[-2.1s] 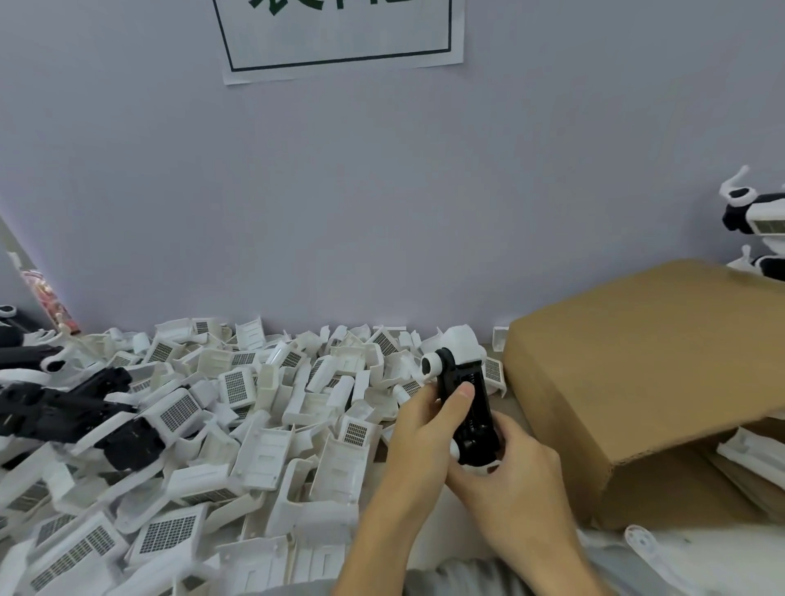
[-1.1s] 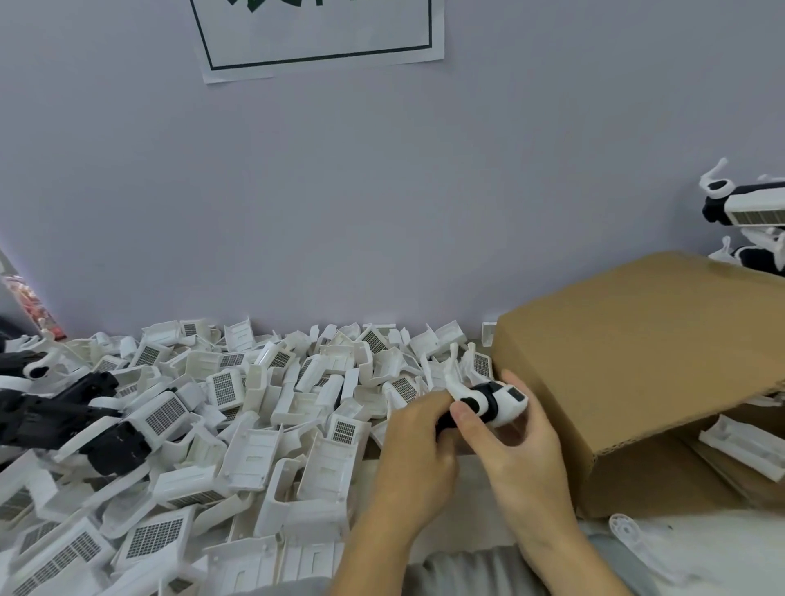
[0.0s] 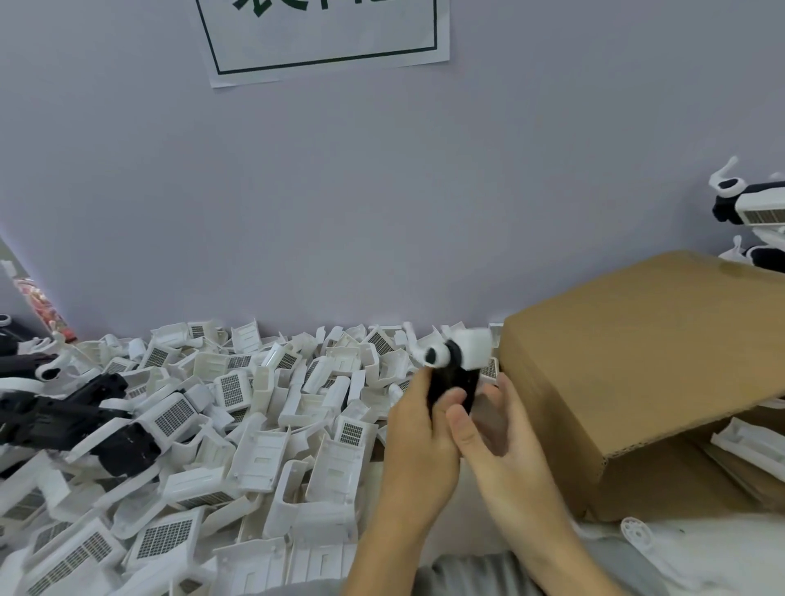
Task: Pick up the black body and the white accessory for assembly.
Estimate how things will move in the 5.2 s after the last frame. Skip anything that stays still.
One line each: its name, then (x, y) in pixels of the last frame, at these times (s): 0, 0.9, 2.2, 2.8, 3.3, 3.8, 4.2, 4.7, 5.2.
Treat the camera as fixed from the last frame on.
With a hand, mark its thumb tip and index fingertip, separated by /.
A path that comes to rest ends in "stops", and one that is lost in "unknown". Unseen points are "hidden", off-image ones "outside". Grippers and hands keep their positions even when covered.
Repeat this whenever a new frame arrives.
black and white toy robot dog body: (454, 375) (412, 393) (433, 403) (437, 399) (440, 403) (438, 399) (439, 401) (438, 399) (430, 392)
left hand: (452, 390)/(467, 381) (393, 364)/(419, 371) (418, 380)/(443, 383) (426, 378)/(447, 383) (429, 381)/(447, 381) (429, 379)/(447, 383) (431, 383)/(446, 386) (431, 381)/(446, 387) (415, 378)/(456, 382)
right hand: (451, 418)/(472, 367) (453, 422)/(440, 402) (436, 445)/(426, 426) (445, 442)/(430, 419) (445, 451)/(427, 425) (446, 449)/(424, 419) (442, 452)/(425, 427) (446, 452)/(427, 427) (439, 430)/(424, 414)

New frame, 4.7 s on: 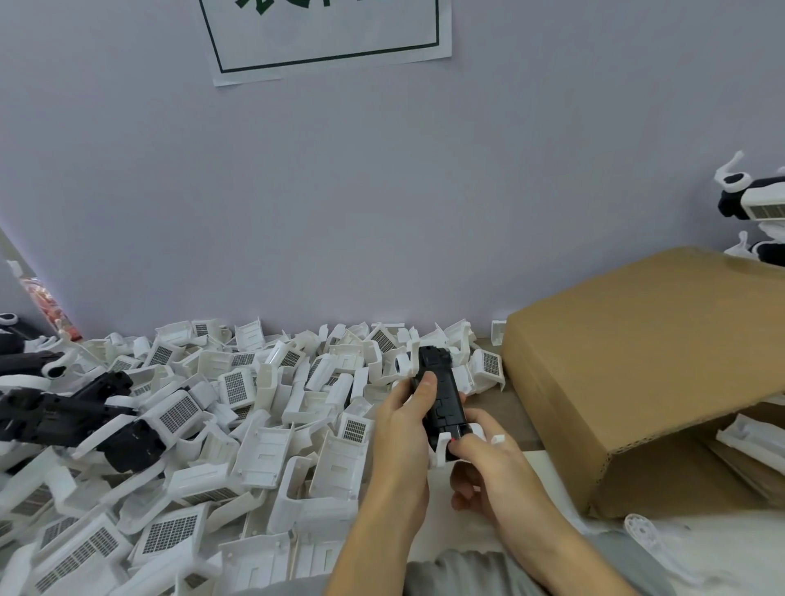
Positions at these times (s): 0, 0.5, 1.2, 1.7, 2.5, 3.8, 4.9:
black and white toy robot dog body: (442, 396) (433, 388) (439, 373) (426, 382) (342, 369) (446, 375) (470, 390)
white cover with grid panel: hidden hidden hidden hidden (404, 433) (490, 383) (484, 394)
left hand: (434, 377)/(449, 383) (418, 375)/(459, 379) (431, 365)/(419, 377) (405, 368)/(437, 376) (321, 370)/(343, 356) (436, 366)/(458, 363) (451, 375)/(477, 361)
right hand: (449, 448)/(430, 423) (442, 427)/(428, 410) (468, 401)/(452, 397) (462, 402)/(443, 387) (381, 449)/(400, 397) (467, 399)/(491, 363) (468, 395)/(496, 356)

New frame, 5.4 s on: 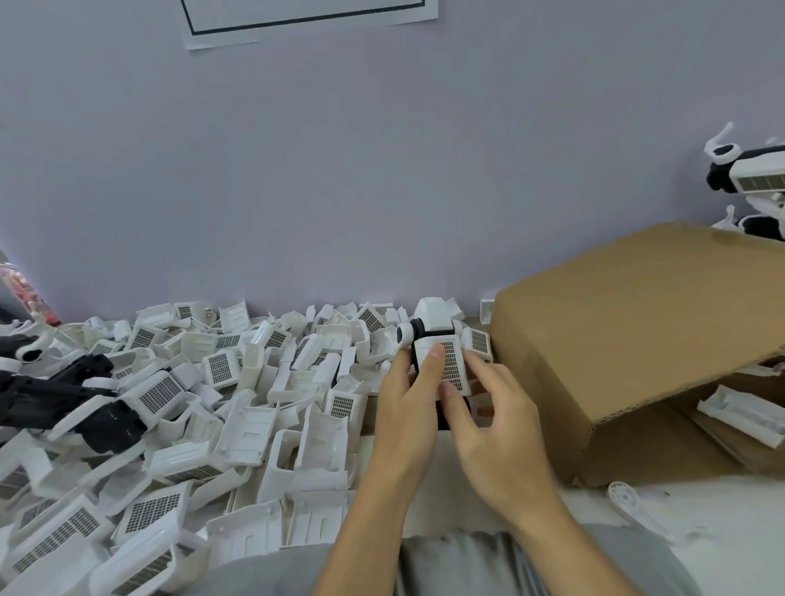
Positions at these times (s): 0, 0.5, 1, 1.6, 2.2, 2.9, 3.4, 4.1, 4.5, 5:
black and white toy robot dog body: (435, 359) (462, 378) (459, 386) (447, 374) (455, 364) (447, 356) (469, 356) (463, 374) hidden hidden
white cover with grid panel: (444, 365) (463, 384) (457, 394) (448, 374) (455, 364) (448, 353) (464, 342) (467, 365) hidden hidden
left hand: (439, 348)/(454, 335) (449, 355)/(479, 356) (442, 349)/(470, 377) (444, 347)/(469, 362) (449, 357)/(473, 370) (456, 373)/(462, 367) (427, 344)/(457, 371) (435, 350)/(433, 334) unknown
right hand: (442, 383)/(443, 343) (481, 357)/(446, 362) (468, 362)/(452, 373) (461, 369)/(439, 376) (466, 365)/(453, 365) (470, 369)/(460, 358) (462, 366)/(480, 344) (460, 397)/(473, 389) unknown

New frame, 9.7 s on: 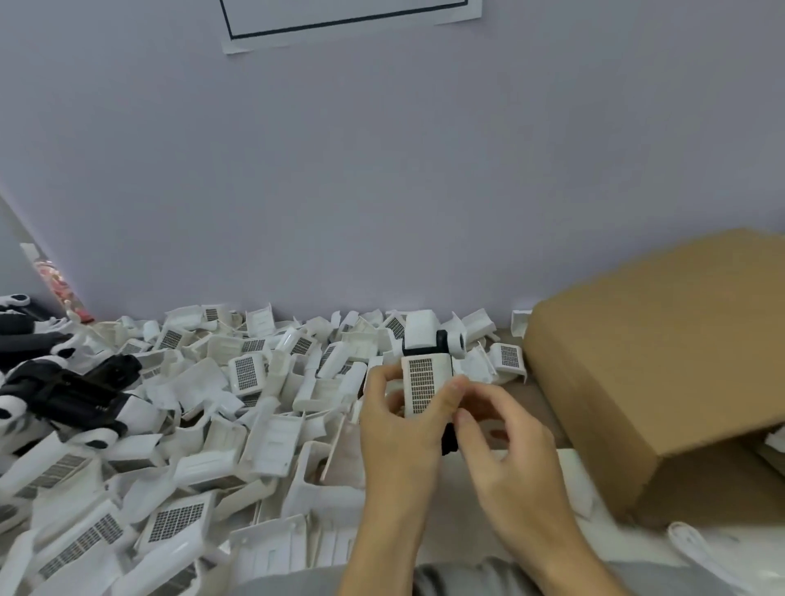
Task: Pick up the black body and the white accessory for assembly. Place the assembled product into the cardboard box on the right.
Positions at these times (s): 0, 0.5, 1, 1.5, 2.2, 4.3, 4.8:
black and white toy robot dog with grid cover: (428, 381) (448, 378) (479, 371) (465, 382) (467, 381) hidden hidden
left hand: (463, 375)/(429, 370) (450, 373)/(428, 371) (421, 366)/(437, 385) (421, 353)/(426, 358) (440, 367)/(407, 340) unknown
right hand: (451, 410)/(441, 396) (464, 388)/(458, 387) (482, 386)/(480, 398) (499, 392)/(484, 417) (508, 382)/(489, 371) unknown

